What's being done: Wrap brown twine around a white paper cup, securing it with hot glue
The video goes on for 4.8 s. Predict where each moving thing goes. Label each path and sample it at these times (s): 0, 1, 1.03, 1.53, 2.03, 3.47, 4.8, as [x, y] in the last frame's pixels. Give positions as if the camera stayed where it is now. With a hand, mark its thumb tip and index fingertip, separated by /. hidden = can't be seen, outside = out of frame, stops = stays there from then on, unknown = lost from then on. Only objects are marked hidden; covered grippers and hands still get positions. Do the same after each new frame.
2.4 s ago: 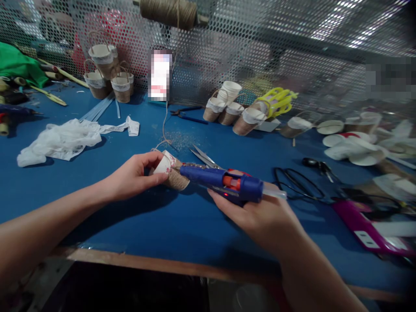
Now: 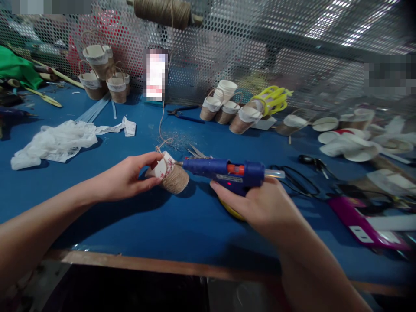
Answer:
blue hot glue gun: [230, 173] [232, 173] [232, 172] [229, 169] [228, 182] [230, 175] [229, 176]
right hand: [217, 181]/[221, 190] [214, 183]/[223, 194] [214, 182]/[222, 193] [215, 180]/[217, 187] [229, 192]/[208, 192] [213, 182]/[215, 189] [214, 184]/[211, 189]

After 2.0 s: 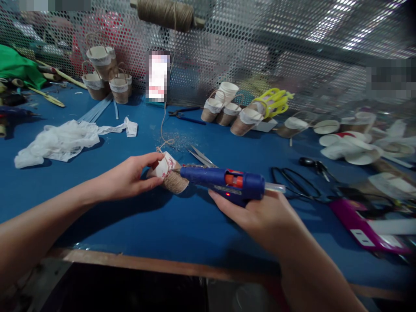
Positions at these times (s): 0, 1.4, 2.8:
right hand: [229, 193]/[209, 193] [214, 183]/[216, 190] [215, 185]/[212, 190]

